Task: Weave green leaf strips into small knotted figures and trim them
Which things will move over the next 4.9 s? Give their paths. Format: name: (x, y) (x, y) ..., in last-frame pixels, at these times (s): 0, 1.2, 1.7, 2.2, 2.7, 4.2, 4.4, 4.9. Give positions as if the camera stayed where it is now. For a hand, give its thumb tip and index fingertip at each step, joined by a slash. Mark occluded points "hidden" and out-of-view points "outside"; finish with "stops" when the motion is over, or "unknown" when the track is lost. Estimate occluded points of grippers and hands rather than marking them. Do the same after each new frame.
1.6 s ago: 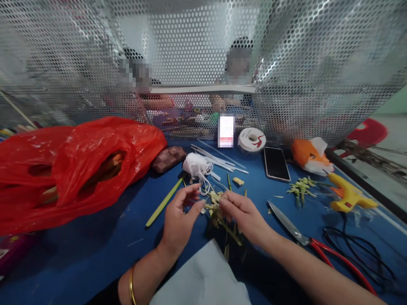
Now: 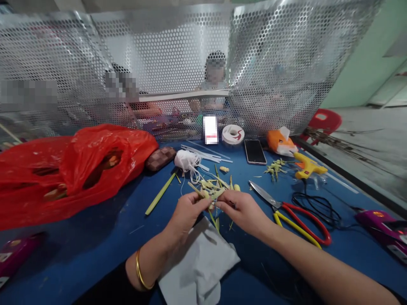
woven green leaf strip figure: (211, 197) (204, 203) (198, 195) (195, 193) (201, 198) (200, 196) (203, 196) (202, 193)
scissors with red and yellow handles: (283, 210) (281, 210) (246, 202) (241, 221) (236, 220) (237, 222) (248, 204) (242, 204)
left hand: (214, 199)/(215, 202) (210, 198)/(207, 204) (201, 191)/(201, 198) (197, 186)/(196, 193) (203, 194)/(203, 197) (204, 192)/(203, 196) (206, 189)/(205, 194) (203, 188)/(203, 188)
right hand: (219, 202)/(225, 211) (294, 221)/(280, 199) (245, 208)/(237, 193) (237, 229)/(230, 223) (223, 227)/(225, 220) (222, 226)/(225, 226) (235, 208)/(235, 198) (237, 217)/(233, 194)

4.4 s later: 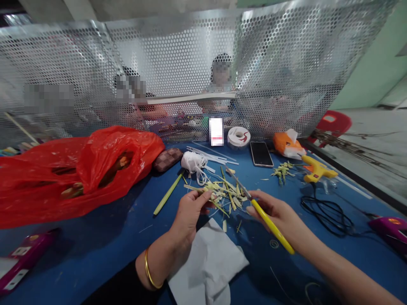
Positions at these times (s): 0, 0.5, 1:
right hand: (243, 210)/(242, 200) (245, 218)/(241, 195) (259, 205)/(258, 194)

